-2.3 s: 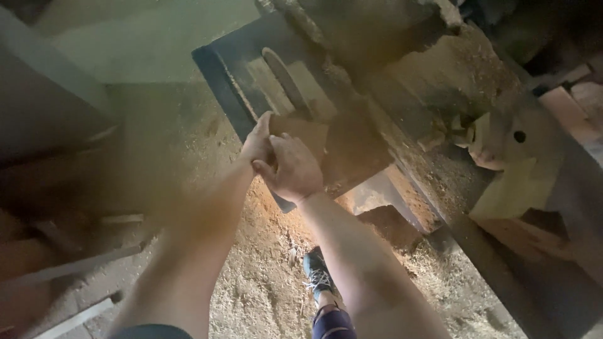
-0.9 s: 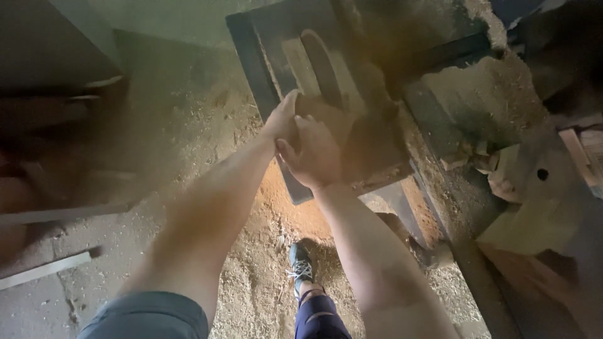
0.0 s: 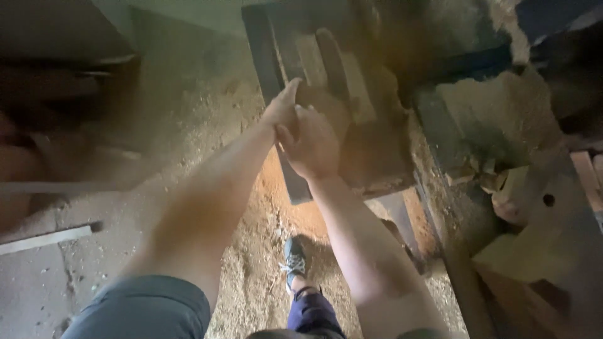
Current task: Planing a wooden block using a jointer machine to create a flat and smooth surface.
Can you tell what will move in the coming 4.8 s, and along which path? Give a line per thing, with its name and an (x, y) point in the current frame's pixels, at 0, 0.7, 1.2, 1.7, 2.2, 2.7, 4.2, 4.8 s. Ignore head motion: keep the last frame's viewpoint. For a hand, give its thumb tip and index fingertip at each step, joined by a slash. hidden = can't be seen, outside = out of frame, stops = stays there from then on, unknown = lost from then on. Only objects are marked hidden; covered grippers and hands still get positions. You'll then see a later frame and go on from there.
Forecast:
polygonal wooden block with a center hole: (318, 117) (317, 173) (329, 186) (334, 183) (339, 183) (338, 166) (325, 162) (329, 152)
left hand: (290, 122)/(297, 86) (316, 188)/(297, 133) (329, 187)/(337, 142) (331, 182)/(302, 148) (336, 179)/(326, 141) (329, 165)/(315, 128) (309, 164)/(305, 133) (306, 159)/(313, 128)
right hand: (273, 129)/(290, 114) (281, 209)/(288, 184) (368, 227)/(376, 207) (353, 220)/(359, 206) (344, 231)/(353, 218) (373, 192)/(379, 183) (293, 191)/(309, 153) (286, 177)/(306, 150)

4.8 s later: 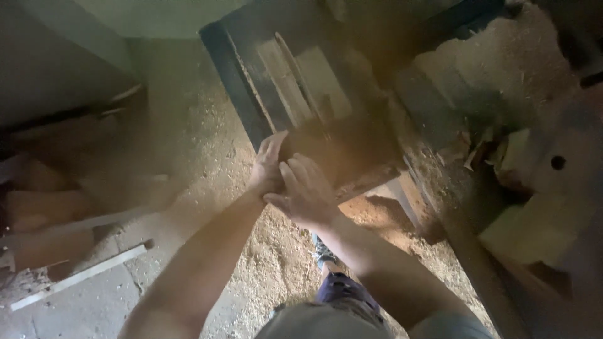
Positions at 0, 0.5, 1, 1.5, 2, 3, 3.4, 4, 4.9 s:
polygonal wooden block with a center hole: (305, 161) (308, 167) (309, 167) (306, 161) (305, 162) (303, 157) (304, 153) (300, 151) (296, 146)
left hand: (288, 169)/(288, 138) (286, 141)/(286, 131) (288, 154)/(282, 127) (285, 159)/(285, 133) (286, 155)/(284, 128) (283, 157)/(282, 130) (285, 150)/(284, 127) (284, 151)/(281, 124) (278, 147)/(276, 121)
right hand: (263, 199)/(278, 167) (253, 209)/(278, 186) (258, 198)/(281, 169) (256, 195)/(279, 164) (254, 192)/(278, 163) (254, 190)/(278, 157) (259, 183)/(280, 152) (255, 184)/(275, 153) (253, 183)/(275, 148)

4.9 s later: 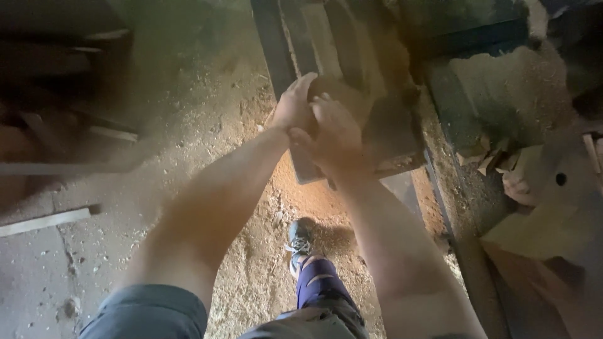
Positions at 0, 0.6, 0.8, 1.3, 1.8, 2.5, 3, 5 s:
polygonal wooden block with a center hole: (335, 106) (331, 86) (308, 121) (294, 148) (295, 154) (298, 164) (297, 162) outside
left hand: (312, 106)/(315, 78) (312, 92)/(303, 66) (291, 135)/(291, 94) (273, 149)/(266, 104) (286, 144)/(284, 106) (308, 160)/(290, 124) (309, 161)/(286, 123) outside
right hand: (285, 133)/(312, 104) (298, 98)/(304, 84) (264, 129)/(286, 107) (236, 212)/(249, 184) (371, 246)/(372, 244) (408, 105)/(396, 63) (395, 113)/(394, 88) unknown

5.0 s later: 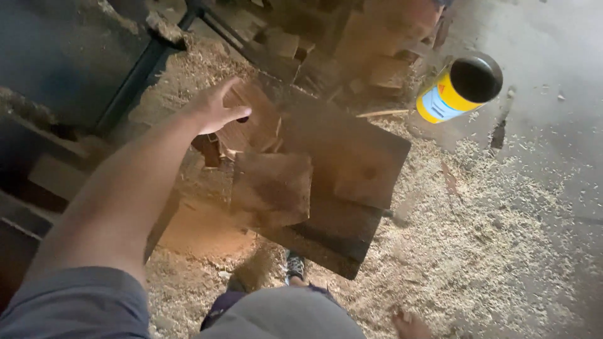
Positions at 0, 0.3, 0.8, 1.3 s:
left hand: (252, 114)/(235, 78) (224, 142)/(214, 119) (211, 259)/(211, 239) (233, 290)/(235, 279)

